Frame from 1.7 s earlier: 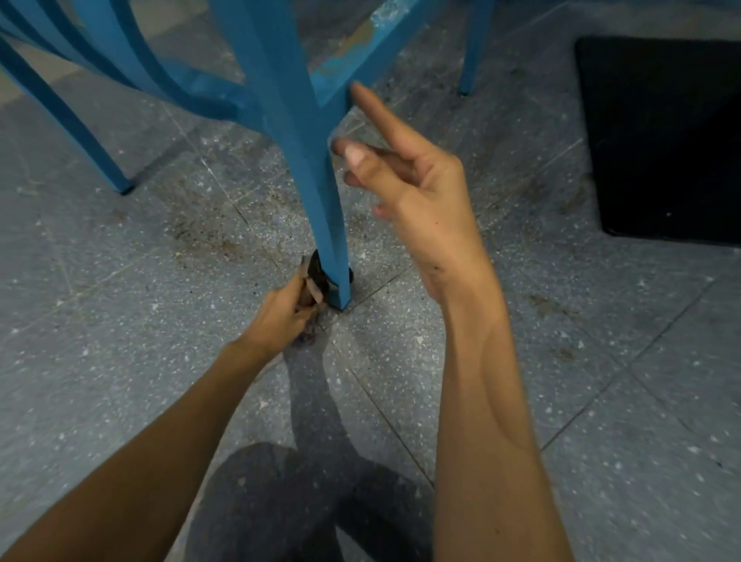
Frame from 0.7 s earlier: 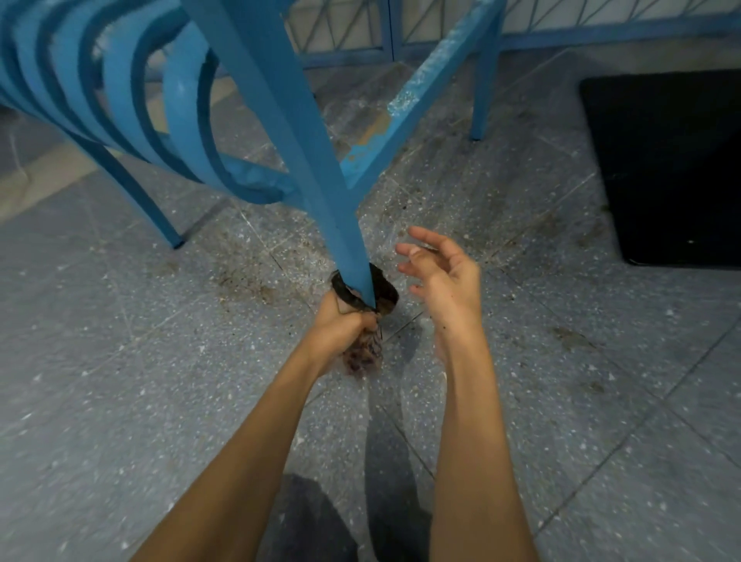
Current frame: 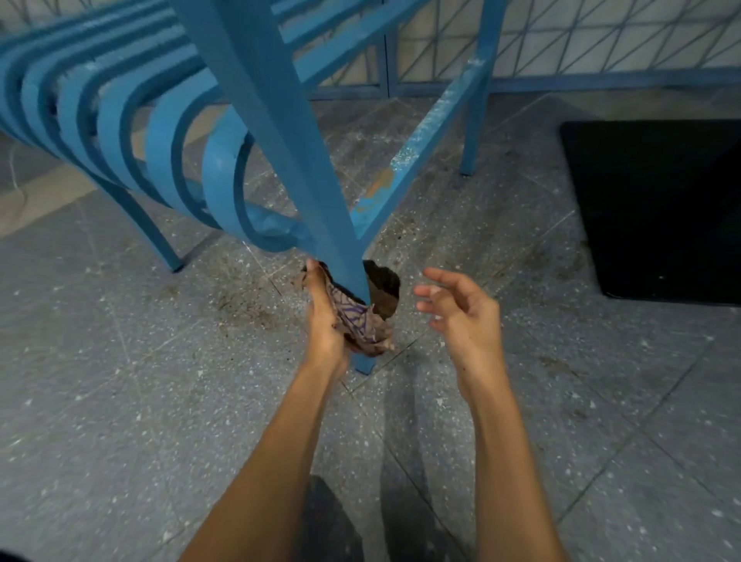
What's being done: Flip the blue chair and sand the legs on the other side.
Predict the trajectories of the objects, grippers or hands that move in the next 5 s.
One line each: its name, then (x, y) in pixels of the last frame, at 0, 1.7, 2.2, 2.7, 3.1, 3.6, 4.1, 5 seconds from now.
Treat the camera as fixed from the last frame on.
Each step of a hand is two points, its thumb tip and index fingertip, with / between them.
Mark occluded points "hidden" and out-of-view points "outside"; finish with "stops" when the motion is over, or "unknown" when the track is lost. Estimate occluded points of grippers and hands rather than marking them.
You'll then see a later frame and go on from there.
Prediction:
blue slatted metal chair: (243, 93) (234, 84) (234, 96) (225, 77) (229, 57) outside outside outside
worn brown sandpaper sheet: (361, 307) hidden hidden (372, 275) (352, 344) (298, 332) (286, 307) (215, 236)
left hand: (317, 261)/(358, 267) (344, 218)/(327, 232) (350, 210)/(328, 224) (351, 201)/(316, 231) (324, 106)/(261, 66) (220, 110)/(174, 70) outside outside

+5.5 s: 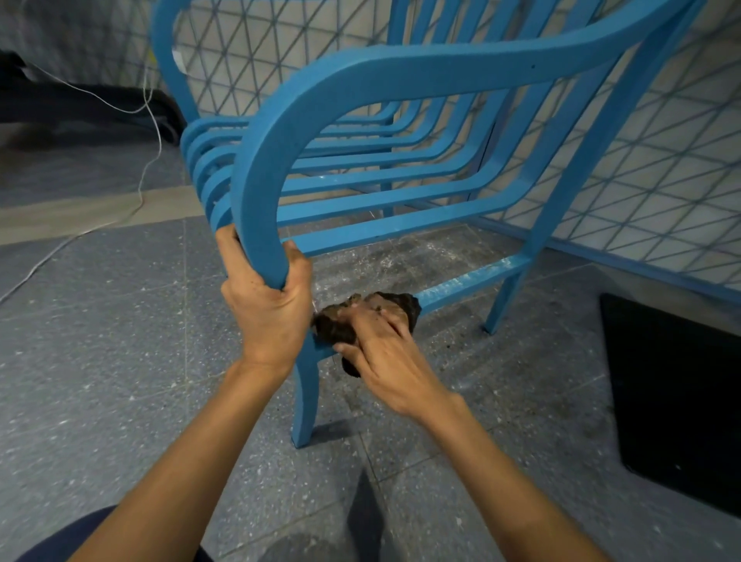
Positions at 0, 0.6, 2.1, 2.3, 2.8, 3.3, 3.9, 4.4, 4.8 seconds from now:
blue slatted metal chair: (382, 160) (377, 159) (368, 177) (371, 183) (337, 204) (348, 192) (361, 209) (367, 204) (370, 204)
worn brown sandpaper sheet: (367, 324) (356, 336) (381, 318) (349, 326) (275, 355) (281, 345) (318, 348) (266, 357) (283, 361)
left hand: (287, 240)/(264, 237) (287, 241)/(267, 240) (286, 243)/(262, 229) (217, 233)/(187, 210) (99, 242)/(63, 223) (344, 355)/(324, 319) (364, 328)/(347, 326) (319, 322)/(296, 332) (331, 361)/(323, 333)
right hand: (338, 339)/(340, 326) (322, 324)/(322, 327) (370, 295)/(381, 312) (336, 301)/(348, 318) (265, 328)/(277, 337) (394, 303)/(377, 299) (510, 320)/(527, 316) (525, 303)/(530, 305) (527, 301)/(535, 299)

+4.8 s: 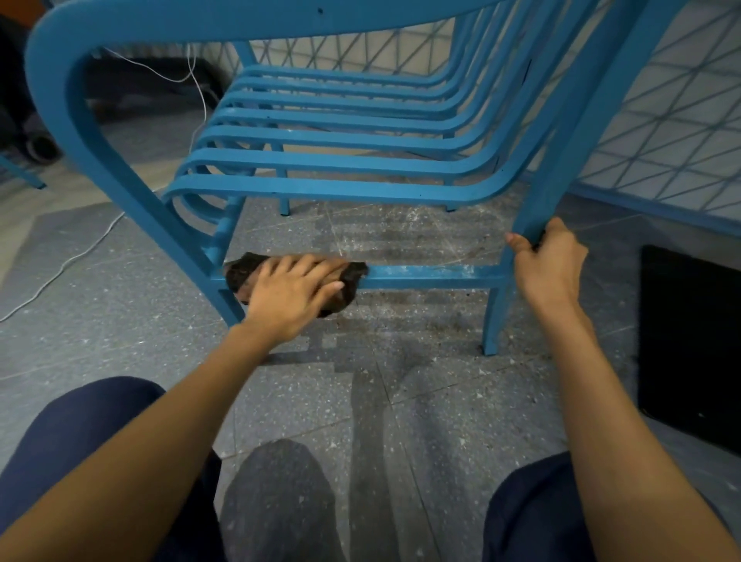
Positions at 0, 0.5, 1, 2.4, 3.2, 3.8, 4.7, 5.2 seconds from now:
worn brown sandpaper sheet: (298, 282) (389, 282) (294, 287) (364, 280) (395, 283) (412, 284) (380, 288) (385, 283)
left hand: (337, 281)/(334, 263) (422, 297)/(424, 262) (340, 284)/(326, 260) (404, 253)/(395, 249) (442, 283)/(442, 257) (456, 280)/(463, 262) (461, 274)/(434, 258) (436, 282)/(434, 254)

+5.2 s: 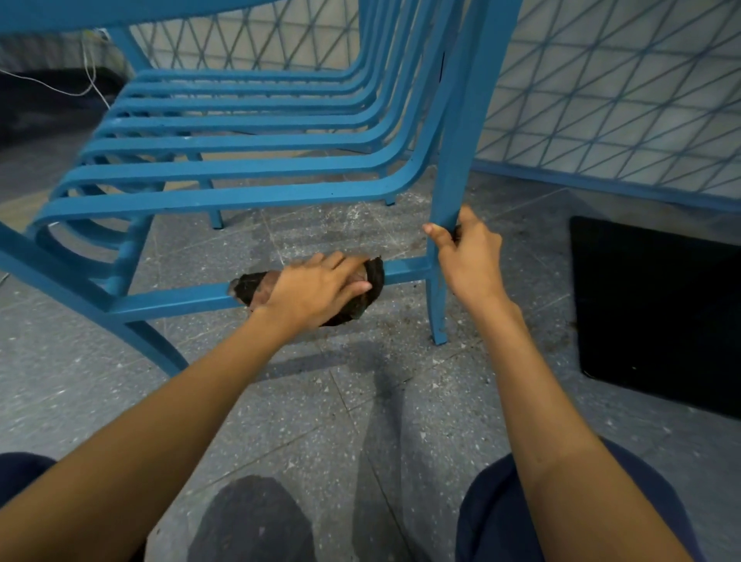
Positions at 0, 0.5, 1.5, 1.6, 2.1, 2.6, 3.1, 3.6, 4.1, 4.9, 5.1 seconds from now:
blue slatted metal chair: (284, 143) (285, 143) (285, 142) (285, 142) (283, 144) (280, 142) (279, 140) (257, 140) (229, 141) (211, 145) (213, 144)
worn brown sandpaper sheet: (313, 290) (327, 285) (305, 289) (312, 290) (374, 285) (269, 294) (323, 288) (263, 298) (209, 306) (230, 304) (332, 286)
left hand: (365, 281)/(362, 252) (376, 288)/(371, 255) (405, 276)/(398, 254) (424, 280)/(419, 249) (397, 264)/(390, 250) (287, 288)/(284, 262) (335, 303)/(342, 261) (198, 282)/(208, 267) (145, 269)/(156, 260) (138, 266)/(151, 255) (143, 273)/(158, 263)
right hand: (430, 219)/(440, 214) (430, 220)/(439, 213) (432, 220)/(444, 214) (431, 222)/(446, 212) (431, 223)/(442, 217) (430, 223)/(440, 214) (435, 250)/(447, 250) (243, 310)/(250, 260) (198, 314)/(163, 285) (206, 317)/(184, 288) (311, 289)/(298, 265)

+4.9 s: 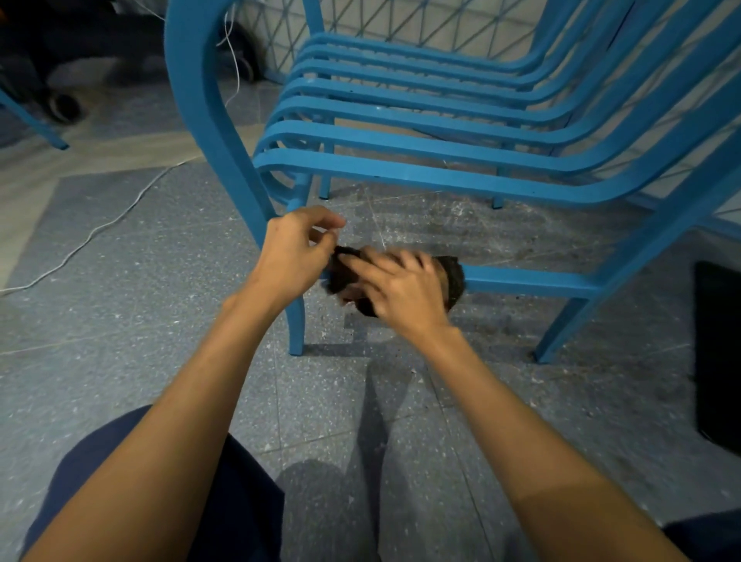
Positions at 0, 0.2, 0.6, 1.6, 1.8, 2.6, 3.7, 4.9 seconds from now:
blue slatted metal chair: (434, 122) (434, 121) (435, 119) (484, 105) (494, 115) (543, 122) (549, 146) (572, 165)
worn brown sandpaper sheet: (391, 282) (497, 285) (486, 291) (703, 288) (716, 255) (687, 224) (594, 295) (603, 309)
left hand: (333, 227)/(341, 219) (331, 235)/(342, 227) (432, 247)/(432, 234) (579, 275)/(554, 287) (583, 289)/(560, 283) (587, 290)/(576, 293) (581, 290)/(577, 277) (589, 295)/(584, 280)
right hand: (365, 288)/(353, 256) (472, 284)/(465, 257) (478, 310)/(471, 272) outside/(729, 234) outside (706, 202)/(723, 167) (608, 293)/(615, 270) (610, 308)/(648, 287)

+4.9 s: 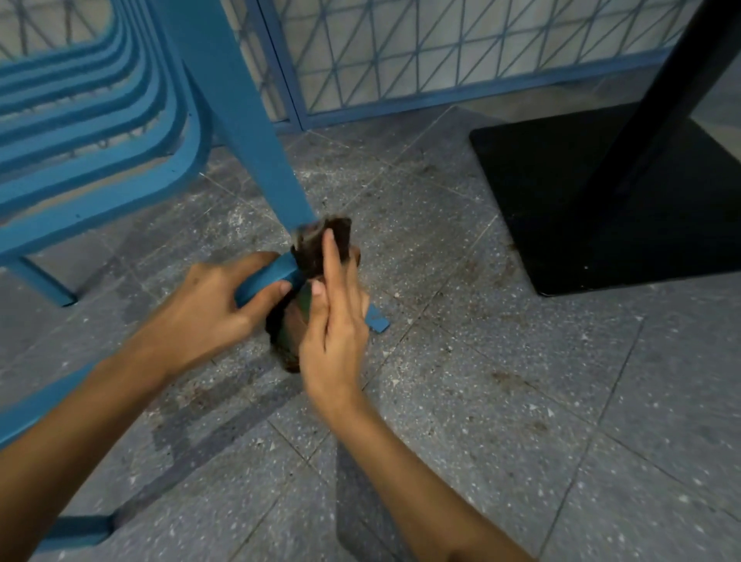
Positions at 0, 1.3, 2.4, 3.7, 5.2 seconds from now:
blue slatted metal chair: (110, 145) (105, 155) (92, 159) outside outside
worn brown sandpaper sheet: (310, 290) (365, 313) (364, 333) (198, 289) (303, 380)
left hand: (292, 280)/(294, 258) (285, 277)/(293, 257) (280, 272)/(282, 253) (150, 335)/(138, 306) (166, 315)/(156, 313)
right hand: (319, 282)/(338, 233) (358, 309)/(374, 277) (368, 316)/(369, 287) (213, 309)/(194, 271) (291, 333)/(289, 327)

